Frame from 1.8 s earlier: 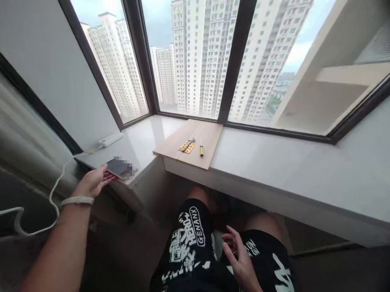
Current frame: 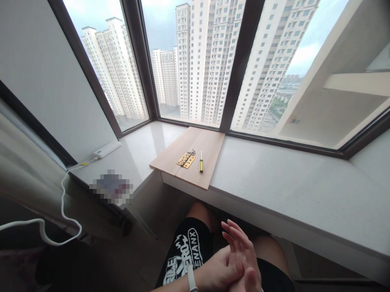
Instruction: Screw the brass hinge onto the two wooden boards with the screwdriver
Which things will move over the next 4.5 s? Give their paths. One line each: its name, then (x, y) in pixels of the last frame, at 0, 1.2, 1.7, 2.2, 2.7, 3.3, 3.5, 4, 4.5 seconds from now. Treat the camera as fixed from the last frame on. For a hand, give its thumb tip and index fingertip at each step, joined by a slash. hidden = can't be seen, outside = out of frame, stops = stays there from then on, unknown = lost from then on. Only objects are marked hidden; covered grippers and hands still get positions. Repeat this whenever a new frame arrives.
left hand: (248, 274)/(256, 255) (172, 153)/(171, 151) stops
right hand: (252, 266)/(229, 231) (208, 167)/(210, 162) stops

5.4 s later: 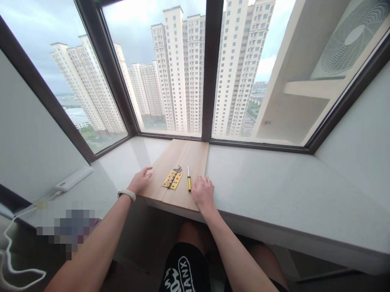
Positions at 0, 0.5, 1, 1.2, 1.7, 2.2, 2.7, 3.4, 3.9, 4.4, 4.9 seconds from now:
light wooden board: (165, 169) (187, 176) (212, 180) (217, 180) (223, 180) (220, 180) (220, 180) (225, 179) stops
light wooden board: (191, 173) (217, 181) (247, 186) (251, 186) (256, 186) (259, 187) (260, 187) (264, 185) (264, 182) stops
brass hinge: (172, 180) (199, 189) (231, 195) (236, 196) (241, 195) (241, 195) (241, 193) (245, 194) (245, 189) stops
yellow-handled screwdriver: (189, 181) (219, 190) (253, 197) (259, 197) (262, 195) (262, 195) (265, 195) (272, 196) (273, 191) stops
left hand: (151, 174)/(153, 169) (175, 182)/(176, 177) (203, 190)/(202, 182) (208, 190)/(207, 182) (241, 223)/(231, 199) (218, 213)/(214, 210) (223, 212)/(215, 201) (224, 212)/(219, 203) (226, 206)/(218, 196) (229, 208)/(226, 204) (228, 207)/(229, 214)
right hand: (195, 182)/(198, 177) (227, 188)/(227, 183) (263, 197)/(260, 190) (267, 195)/(264, 189) (262, 221)/(271, 209) (277, 228)/(275, 224) (270, 222)/(274, 216) (276, 225)/(280, 216) (273, 218)/(278, 209) (272, 219)/(272, 214) (269, 217)/(266, 221)

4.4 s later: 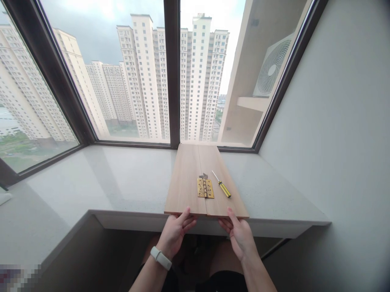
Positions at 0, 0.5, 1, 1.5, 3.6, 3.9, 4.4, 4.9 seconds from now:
light wooden board: (187, 178) (185, 179) (185, 179) (183, 179) (186, 162) stops
light wooden board: (218, 179) (217, 180) (216, 179) (214, 180) (214, 191) stops
brass hinge: (205, 188) (204, 189) (204, 190) (204, 190) (203, 190) (205, 187) (201, 181) (203, 174)
yellow-handled screwdriver: (222, 186) (219, 187) (211, 189) stops
left hand: (191, 209)/(189, 206) (191, 208)/(192, 214) (189, 210)/(193, 216) (188, 209)/(195, 222) (204, 192)/(200, 190) (204, 189)/(199, 189) (198, 180)/(195, 182) (198, 177)/(198, 175)
right hand: (226, 211)/(228, 206) (224, 210)/(224, 214) (221, 215)/(222, 217) (221, 214)/(221, 220) unknown

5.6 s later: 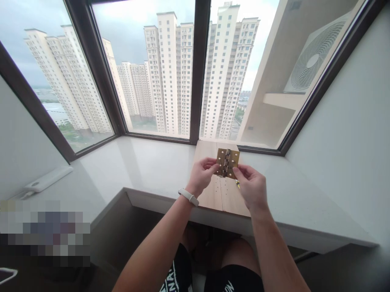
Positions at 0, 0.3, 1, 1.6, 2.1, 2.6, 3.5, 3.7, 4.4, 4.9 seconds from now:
brass hinge: (227, 163) (228, 165) (226, 163) (226, 167) (231, 169) (237, 168) (239, 163) (238, 164) (230, 161) (228, 163)
left hand: (222, 164)/(221, 163) (222, 166)/(223, 165) (220, 164)/(220, 163) (222, 168)/(220, 167) (220, 168)/(225, 168) (227, 169)/(233, 165) (228, 164)/(232, 162) (227, 167)/(226, 167) (226, 164)/(226, 164) (226, 163)/(225, 164)
right hand: (232, 167)/(233, 165) (234, 169)/(232, 166) (230, 168)/(231, 167) (232, 169)/(232, 172) (244, 170)/(237, 168) (238, 172)/(243, 161) (242, 167)/(247, 159) (244, 170)/(241, 167) (234, 166)/(233, 167) (239, 164)/(230, 164)

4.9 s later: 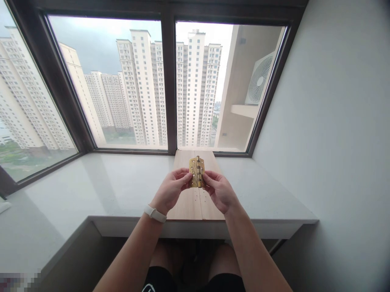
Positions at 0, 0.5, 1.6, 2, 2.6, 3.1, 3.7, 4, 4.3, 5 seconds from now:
brass hinge: (197, 172) (198, 172) (200, 195) stops
left hand: (194, 173)/(194, 174) (195, 173)/(194, 174) (195, 195)/(194, 194) (195, 195)/(195, 196) (196, 201)/(200, 199) (196, 199)/(201, 196) (195, 200)/(197, 191) stops
right hand: (205, 172)/(200, 173) (203, 173)/(202, 173) (205, 196)/(205, 194) (205, 194)/(205, 195) (201, 201)/(200, 196) (201, 201)/(200, 196) (202, 201)/(205, 194) stops

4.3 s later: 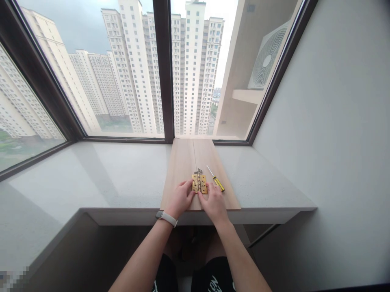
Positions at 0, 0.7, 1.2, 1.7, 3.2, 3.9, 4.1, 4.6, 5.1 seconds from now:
left hand: (194, 191)/(196, 180) (191, 191)/(196, 179) (192, 190)/(196, 179) (192, 191)/(195, 179) (193, 170)/(194, 172) (193, 171)/(194, 172) (195, 173)/(197, 175) (197, 172)/(199, 177) (196, 176)/(199, 175)
right hand: (201, 191)/(205, 184) (202, 192)/(205, 183) (202, 192)/(205, 184) (202, 192)/(205, 184) (219, 185)/(220, 183) (220, 186)/(220, 184) (220, 186)/(220, 184) (220, 187)/(219, 185) (225, 183)/(224, 182)

